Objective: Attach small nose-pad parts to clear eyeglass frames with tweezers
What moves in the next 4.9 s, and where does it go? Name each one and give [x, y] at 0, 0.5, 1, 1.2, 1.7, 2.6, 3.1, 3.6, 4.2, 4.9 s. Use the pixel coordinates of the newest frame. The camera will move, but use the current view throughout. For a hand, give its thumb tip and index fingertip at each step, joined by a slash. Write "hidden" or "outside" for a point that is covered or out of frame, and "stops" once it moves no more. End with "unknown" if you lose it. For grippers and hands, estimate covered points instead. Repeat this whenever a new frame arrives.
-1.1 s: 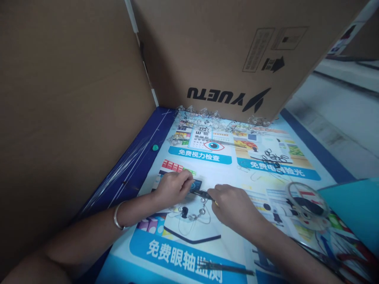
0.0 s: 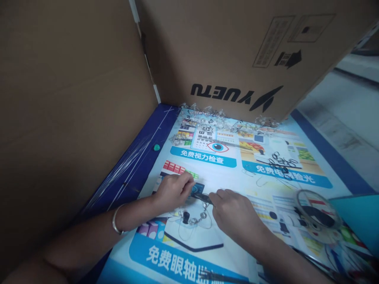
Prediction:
small black pliers with yellow grips: [205, 199] [203, 199] [203, 199] [205, 199] [206, 200] [202, 198] [203, 198] [203, 198] [229, 197] [257, 220]
right hand: [220, 205]/[214, 206] [219, 207]/[212, 206] [219, 208]/[212, 208] [220, 207]/[213, 208] [219, 206]/[214, 208] [217, 205]/[211, 203] [219, 208]/[213, 207] [218, 208]/[212, 206] [246, 203]/[241, 206] [279, 226]/[274, 231]

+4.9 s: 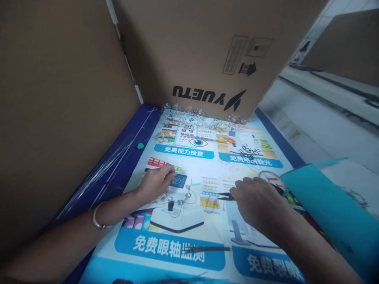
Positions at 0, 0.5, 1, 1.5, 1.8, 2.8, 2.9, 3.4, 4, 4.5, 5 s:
small black pliers with yellow grips: [228, 196] [234, 197] [213, 182] [194, 174] [193, 174] [187, 173] [185, 174] [187, 171] [189, 173] [193, 175] [192, 173]
right hand: [243, 197]/[241, 202] [249, 202]/[246, 206] [228, 189]/[224, 189] [209, 181]/[204, 180] [207, 181]/[202, 179] [201, 174]/[198, 177] [198, 173]/[196, 176] [198, 170]/[196, 173] [200, 172]/[198, 174] [196, 177]/[192, 178] [193, 175]/[189, 174]

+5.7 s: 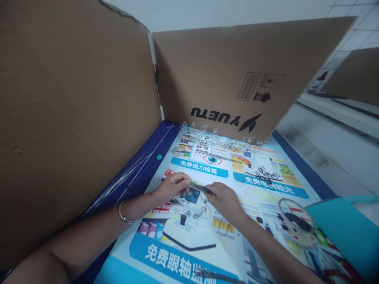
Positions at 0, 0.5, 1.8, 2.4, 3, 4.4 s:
small black pliers with yellow grips: [205, 190] [219, 189] [209, 200] [205, 201] [202, 202] [201, 203]
clear beaded wire frame piece: [193, 209] [196, 217] [196, 218] [191, 218] stops
left hand: [191, 182]/[189, 187] [191, 191]/[191, 196] [192, 192]/[197, 194] stops
right hand: [207, 193]/[205, 195] [220, 194]/[217, 193] [214, 203]/[213, 206] [212, 203]/[206, 202] [209, 204]/[202, 202] [211, 203]/[208, 207]

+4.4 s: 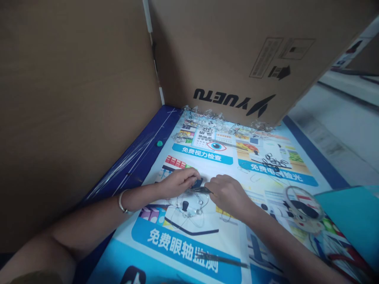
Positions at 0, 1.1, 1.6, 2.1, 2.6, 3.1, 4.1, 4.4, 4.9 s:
small black pliers with yellow grips: [204, 190] [208, 190] [206, 192] [219, 186] [205, 194] [202, 195] stops
left hand: [194, 179]/[200, 181] [196, 185]/[197, 189] [198, 183]/[194, 190] [197, 182]/[193, 188] [197, 182]/[192, 189] [196, 181]/[192, 188] [194, 187]/[191, 190] [192, 189]/[191, 192] [192, 181]/[190, 186]
right hand: [214, 191]/[211, 194] [213, 193]/[209, 194] [217, 194]/[214, 197] [224, 190]/[219, 191] [217, 194]/[212, 198] [214, 196]/[211, 200] stops

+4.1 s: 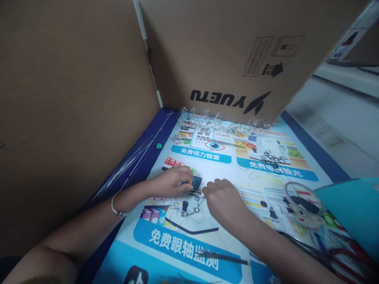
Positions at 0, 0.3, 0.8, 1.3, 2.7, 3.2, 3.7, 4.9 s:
left hand: [192, 187]/[189, 190] [190, 188]/[189, 192] [190, 181]/[188, 186] [190, 184]/[189, 186] [185, 187]/[183, 190] [184, 188]/[182, 190] [181, 192]/[182, 194] [180, 193]/[179, 197]

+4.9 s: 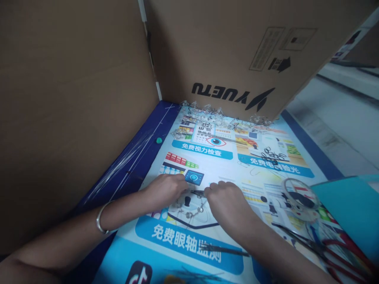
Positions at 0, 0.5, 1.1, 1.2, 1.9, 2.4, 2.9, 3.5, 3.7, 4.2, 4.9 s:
right hand: [216, 197]/[212, 202] [215, 195]/[212, 200] [213, 196]/[210, 201] [212, 196]/[210, 202] [212, 194]/[211, 200] [209, 198]/[207, 202] [213, 195]/[210, 199] [209, 195]/[213, 193] [209, 194]/[213, 194] [207, 199]/[211, 201] [212, 200]/[212, 206]

